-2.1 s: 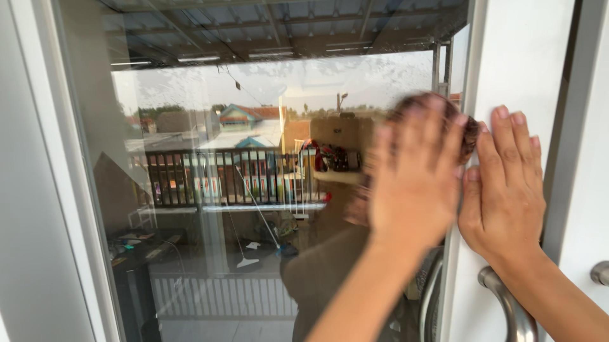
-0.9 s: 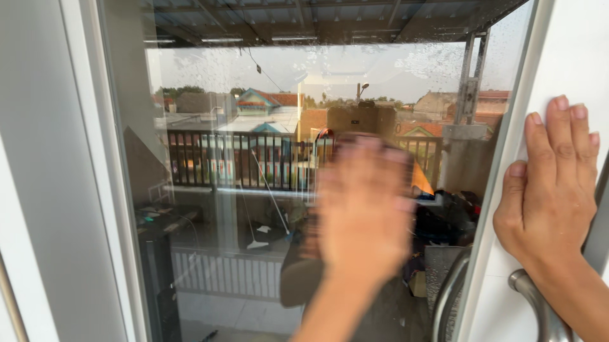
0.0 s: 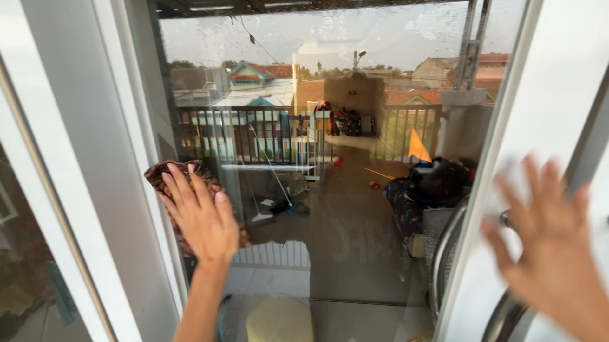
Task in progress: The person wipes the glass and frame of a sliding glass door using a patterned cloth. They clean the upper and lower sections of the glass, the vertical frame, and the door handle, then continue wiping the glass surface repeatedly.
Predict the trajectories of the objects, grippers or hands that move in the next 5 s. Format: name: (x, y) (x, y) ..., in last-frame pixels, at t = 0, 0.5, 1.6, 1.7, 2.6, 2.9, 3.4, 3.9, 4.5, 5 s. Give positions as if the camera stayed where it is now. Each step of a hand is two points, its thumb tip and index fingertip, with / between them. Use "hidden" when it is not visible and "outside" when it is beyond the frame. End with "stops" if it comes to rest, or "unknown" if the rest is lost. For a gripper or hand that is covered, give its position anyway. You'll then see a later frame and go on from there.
brown patterned cloth: (193, 205) (425, 229) (268, 265) (334, 265) (194, 273) (286, 234) (420, 229) (197, 254) (369, 189) (287, 218)
left hand: (220, 191)/(191, 166) (458, 239)/(465, 202) (302, 262)/(280, 237) (364, 267)/(349, 237) (215, 267)/(193, 249) (321, 232)/(299, 203) (447, 248)/(457, 214) (219, 250)/(194, 225) (402, 196)/(390, 158) (313, 217)/(302, 182)
right hand: (487, 227)/(500, 177) (500, 252)/(480, 223) (488, 294)/(485, 262) (490, 293)/(486, 262) (501, 281)/(503, 255) (488, 279)/(496, 255) (489, 283)/(490, 254) (501, 286)/(499, 261) (494, 286)/(489, 258) (490, 289)/(495, 259)

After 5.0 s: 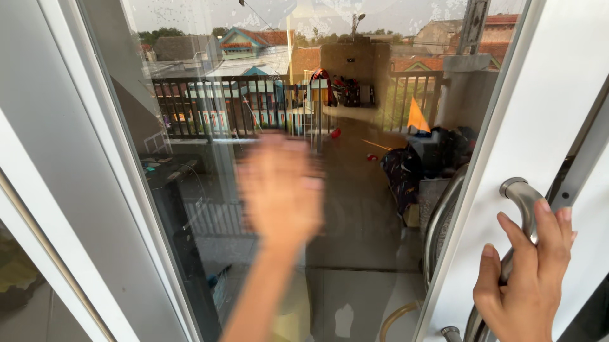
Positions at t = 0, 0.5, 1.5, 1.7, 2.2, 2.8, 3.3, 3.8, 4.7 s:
brown patterned cloth: (280, 181) (314, 75) (408, 40) (369, 75) outside (191, 92) (405, 62) (185, 105) (226, 131)
left hand: (307, 180)/(296, 143) (345, 78)/(327, 36) (449, 43)/outside (398, 89)/(401, 38) outside (223, 76)/(189, 30) (444, 80)/(453, 23) (216, 81)/(171, 45) (265, 119)/(231, 76)
right hand: (492, 251)/(500, 221) (465, 132)/(499, 76) (456, 79)/(484, 26) (468, 73)/(494, 19) (470, 76)/(497, 22) (477, 73)/(506, 19) (479, 74)/(503, 22) (486, 80)/(508, 28) (496, 79)/(516, 25)

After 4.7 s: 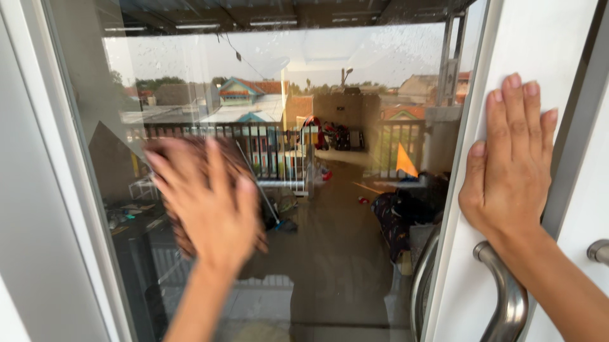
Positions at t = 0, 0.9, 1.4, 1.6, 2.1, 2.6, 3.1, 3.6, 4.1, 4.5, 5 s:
brown patterned cloth: (205, 192) (239, 228) (399, 143) (386, 198) (216, 141) (323, 218) (276, 89) (322, 218) (306, 113) (375, 200) (230, 93)
left hand: (247, 178)/(212, 136) (278, 231)/(262, 191) (443, 151)/(429, 99) (420, 215)/(417, 169) (256, 116)/(210, 81) (363, 226)/(351, 179) (316, 79)/(279, 33) (362, 223)/(353, 179) (348, 97)/(321, 54) (415, 211)/(409, 162) (267, 62)/(228, 18)
right hand: (482, 140)/(495, 90) (492, 138)/(500, 88) (486, 144)/(497, 93) (489, 143)/(499, 94) (495, 140)/(506, 88) (498, 137)/(511, 85) (507, 137)/(522, 83) (510, 134)/(523, 84) (500, 107)/(537, 47) (499, 110)/(535, 51) (505, 108)/(538, 47)

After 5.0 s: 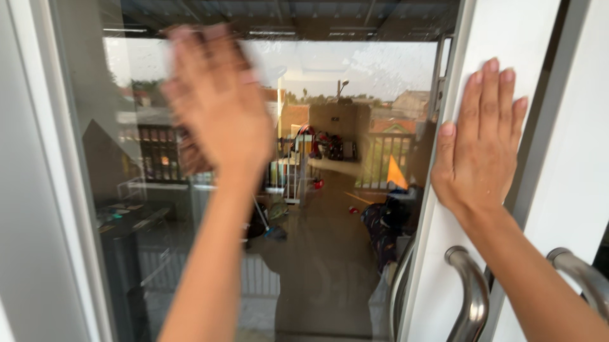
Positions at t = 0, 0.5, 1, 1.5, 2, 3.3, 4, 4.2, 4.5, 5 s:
brown patterned cloth: (211, 95) (377, 176) (139, 167) (397, 149) (168, 228) (156, 201) (317, 272) (192, 272) (193, 161) (385, 238)
left hand: (247, 68)/(212, 28) (405, 194)/(412, 150) (174, 148)/(141, 110) (432, 158)/(432, 106) (202, 221)/(176, 183) (195, 184)/(153, 153) (349, 283)/(339, 246) (226, 272)/(205, 235) (230, 142)/(190, 105) (415, 256)/(414, 214)
right hand: (451, 119)/(479, 68) (457, 124)/(477, 76) (456, 125)/(481, 75) (456, 126)/(477, 74) (465, 129)/(484, 83) (459, 131)/(479, 82) (465, 131)/(485, 85) (464, 132)/(483, 84) (465, 129)/(487, 78) (472, 134)/(492, 88)

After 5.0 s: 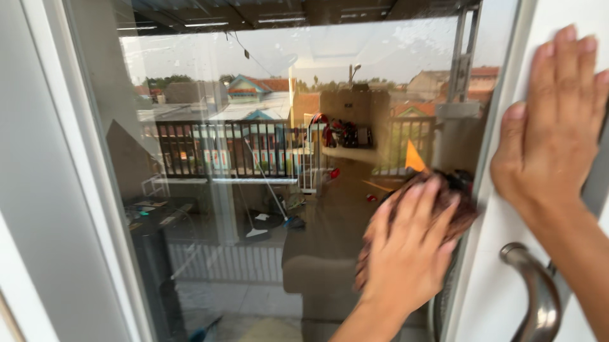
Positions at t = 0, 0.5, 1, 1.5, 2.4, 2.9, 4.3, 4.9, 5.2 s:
brown patterned cloth: (416, 225) (164, 206) (430, 211) (192, 238) (392, 172) (454, 165) (235, 104) (479, 119) (383, 132)
left hand: (450, 244)/(448, 199) (196, 186)/(148, 160) (469, 230)/(469, 181) (226, 217)/(184, 189) (441, 190)/(424, 121) (276, 187)/(280, 130) (196, 192)/(171, 121) (159, 247)/(161, 196) (121, 241)/(88, 191)
right hand: (521, 104)/(547, 47) (524, 103)/(554, 40) (523, 99)/(550, 37) (522, 102)/(554, 36) (419, 162)/(424, 109) (436, 158)/(499, 111) (210, 109)/(215, 49) (460, 112)/(524, 67) (351, 124)/(406, 79)

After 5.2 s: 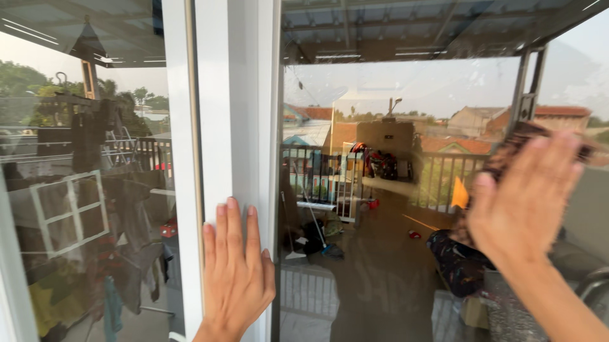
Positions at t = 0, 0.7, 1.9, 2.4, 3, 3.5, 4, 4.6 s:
brown patterned cloth: (519, 181) (308, 186) (419, 233) (317, 239) (575, 318) (376, 266) (312, 266) (565, 296)
left hand: (263, 255)/(249, 210) (248, 268)/(247, 215) (265, 266)/(244, 224) (250, 261)/(247, 227) (243, 259)/(240, 225) (245, 274)/(243, 232) (246, 270)/(244, 233) (235, 271)/(238, 231)
right hand: (486, 171)/(544, 135) (274, 183)/(284, 142) (380, 226)/(393, 189) (284, 245)/(284, 210) (545, 312)/(578, 277) (343, 262)/(361, 226) (284, 272)/(281, 237) (538, 284)/(586, 255)

